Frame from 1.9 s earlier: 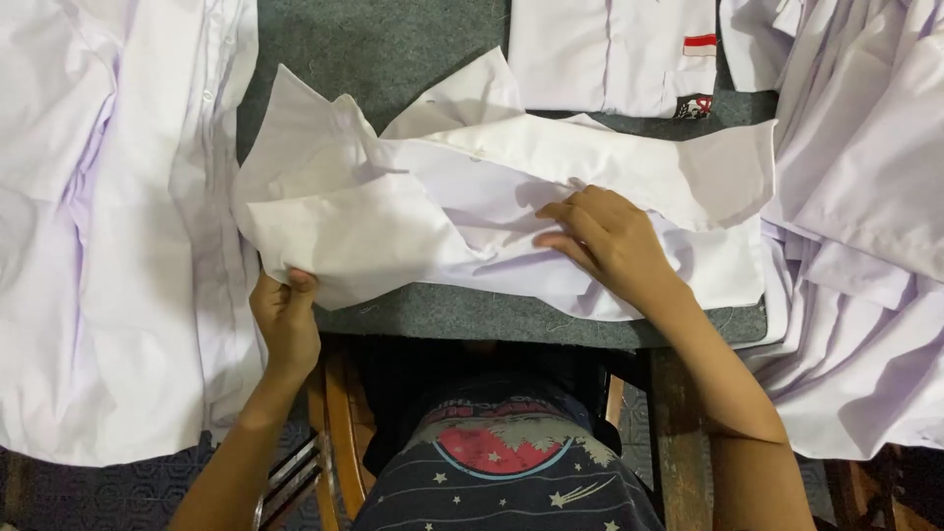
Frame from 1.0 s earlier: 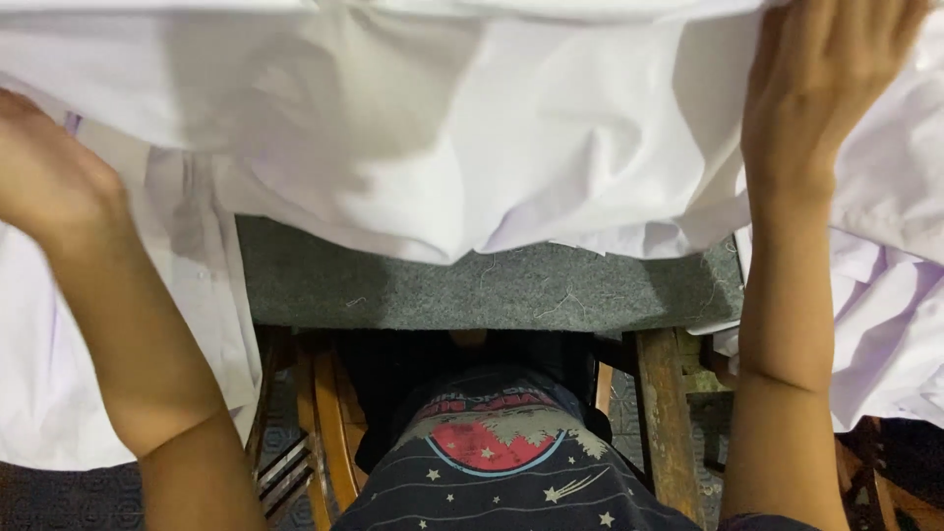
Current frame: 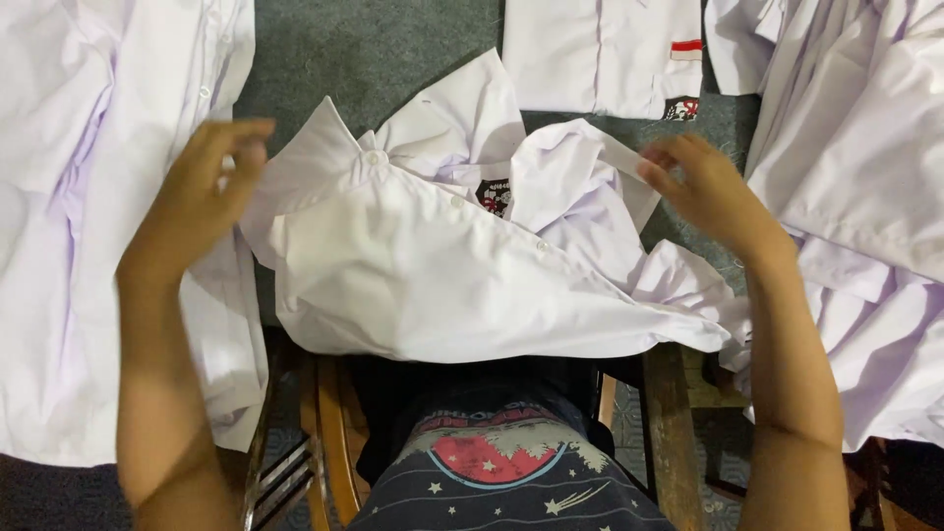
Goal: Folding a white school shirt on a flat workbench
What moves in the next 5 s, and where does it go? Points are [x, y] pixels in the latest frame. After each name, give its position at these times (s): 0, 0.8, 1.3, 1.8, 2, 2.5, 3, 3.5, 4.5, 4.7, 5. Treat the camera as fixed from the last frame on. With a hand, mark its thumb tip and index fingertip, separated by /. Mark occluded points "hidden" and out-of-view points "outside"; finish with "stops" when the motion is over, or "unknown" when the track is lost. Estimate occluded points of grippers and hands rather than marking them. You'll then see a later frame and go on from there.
white school shirt with pocket badge: [479, 251] [501, 247] [505, 226] [509, 206] [510, 197] [506, 212] [515, 214] [519, 217] [525, 221] stops
left hand: [260, 151]/[273, 140] [300, 83]/[284, 69] unknown
right hand: [644, 175]/[649, 171] [827, 67]/[838, 95] unknown

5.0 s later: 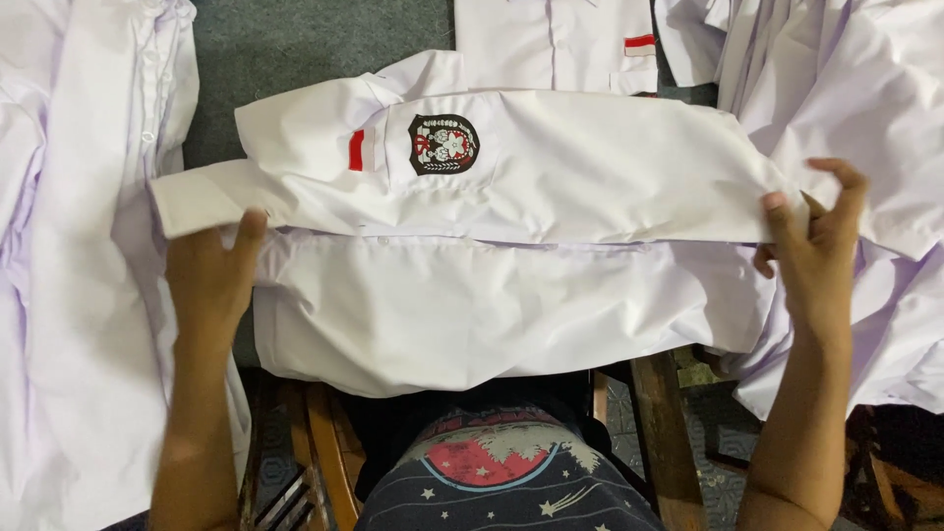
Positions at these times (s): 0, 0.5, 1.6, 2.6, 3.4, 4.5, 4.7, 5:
white school shirt with pocket badge: [499, 239] [502, 237] [485, 254] [481, 243] [483, 245] [473, 244] stops
left hand: [258, 216]/[234, 183] [247, 199]/[253, 217] [279, 263]/[263, 276] [296, 237]/[286, 249] [302, 236]/[293, 247] [281, 263]/[277, 268] [256, 246]/[252, 240] [194, 231]/[187, 212]
right hand: [765, 196]/[797, 179] [746, 222]/[751, 214] [303, 255]/[305, 237] [316, 221]/[317, 221] [329, 224]/[321, 221] [320, 231]/[322, 216] [325, 230]/[328, 211] [330, 226]/[329, 209]

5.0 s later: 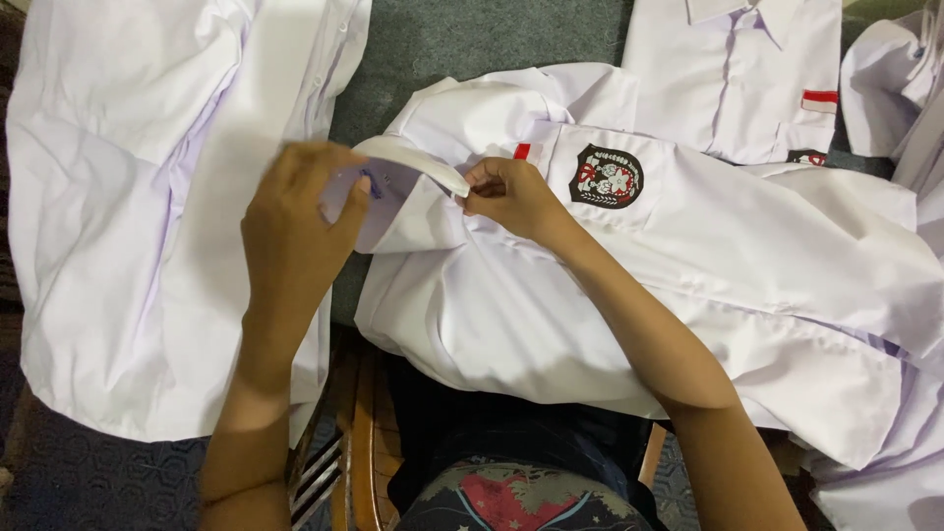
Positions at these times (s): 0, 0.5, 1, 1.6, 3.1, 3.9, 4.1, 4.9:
left hand: [362, 183]/[362, 163] [344, 161]/[366, 156] [354, 172]/[363, 159] [353, 171]/[362, 157] [443, 205]/[427, 249] [439, 197]/[427, 230] [434, 203]/[430, 233] [437, 192]/[434, 223]
right hand: [460, 208]/[461, 191] [466, 211]/[463, 201] [468, 225]/[466, 211] [459, 211]/[468, 210] [450, 223]/[448, 217] [449, 209]/[452, 219] [450, 211]/[450, 219] [436, 213]/[454, 213]

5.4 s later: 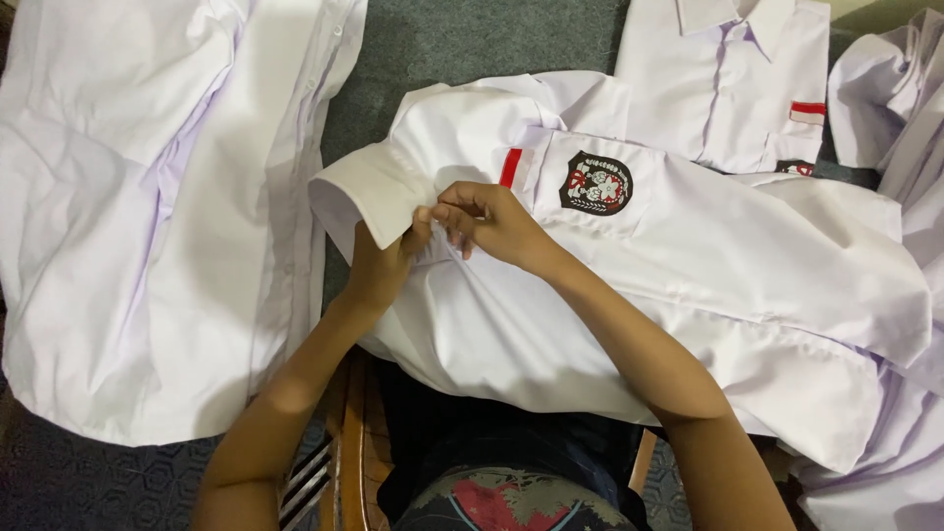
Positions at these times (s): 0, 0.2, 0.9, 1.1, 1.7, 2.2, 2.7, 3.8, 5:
left hand: [429, 206]/[424, 202] [426, 203]/[417, 183] [435, 213]/[417, 211] [431, 214]/[417, 228] [432, 194]/[408, 227] [451, 213]/[412, 178] [435, 220]/[384, 171] [355, 143]/[334, 151] [363, 157]/[346, 146]
right hand: [439, 213]/[435, 220] [440, 209]/[437, 216] [447, 218]/[442, 216] [445, 220]/[441, 218] [442, 222]/[441, 209] [434, 223]/[448, 213] [434, 221]/[443, 207] [625, 279]/[623, 230] [926, 388]/outside

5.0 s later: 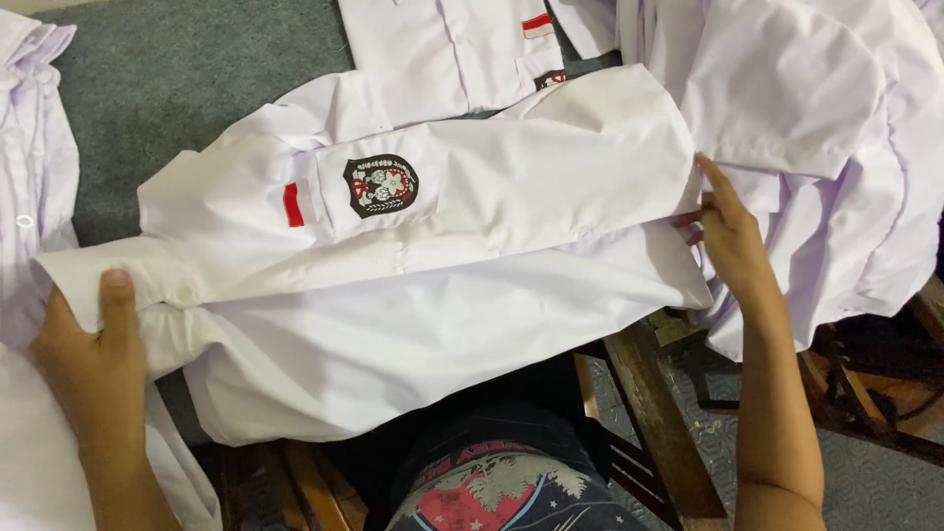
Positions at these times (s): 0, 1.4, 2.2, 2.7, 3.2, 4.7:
white school shirt with pocket badge: [420, 258] [419, 250] [425, 237] [428, 232] [427, 229] [419, 232]
left hand: [115, 274]/[96, 270] [137, 281]/[127, 297] [306, 298]/[307, 285] [308, 274]/[294, 263] [299, 265]/[289, 264] [295, 260]/[288, 262]
right hand: [714, 216]/[705, 159] [659, 156]/[684, 125] [322, 267]/[331, 258] [323, 253]/[321, 246] [315, 260]/[321, 250] [311, 259]/[305, 252]

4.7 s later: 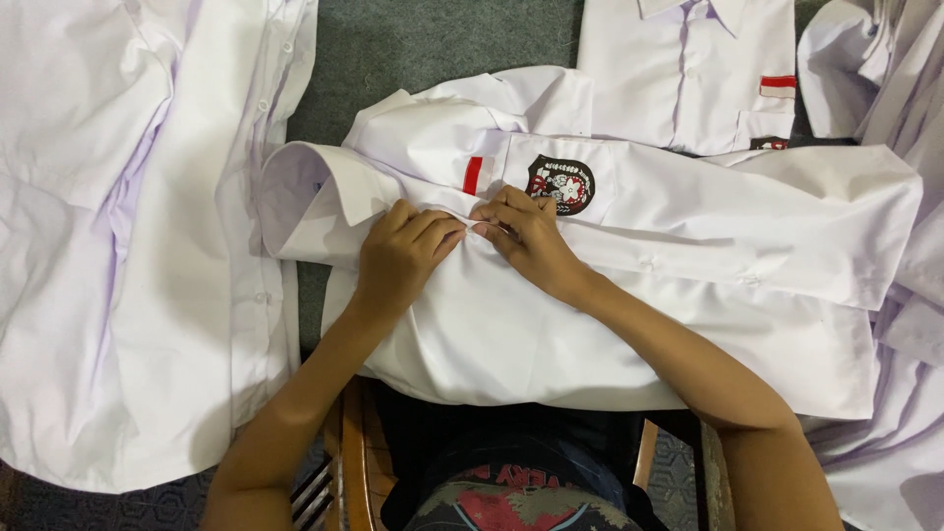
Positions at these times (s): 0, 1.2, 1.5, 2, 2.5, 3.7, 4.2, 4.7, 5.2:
right hand: [475, 232]/[471, 222] [469, 231]/[475, 219] [470, 231]/[478, 221] [479, 230]/[488, 233] [479, 230]/[492, 239] [476, 226]/[482, 226] [475, 225]/[482, 231] stops

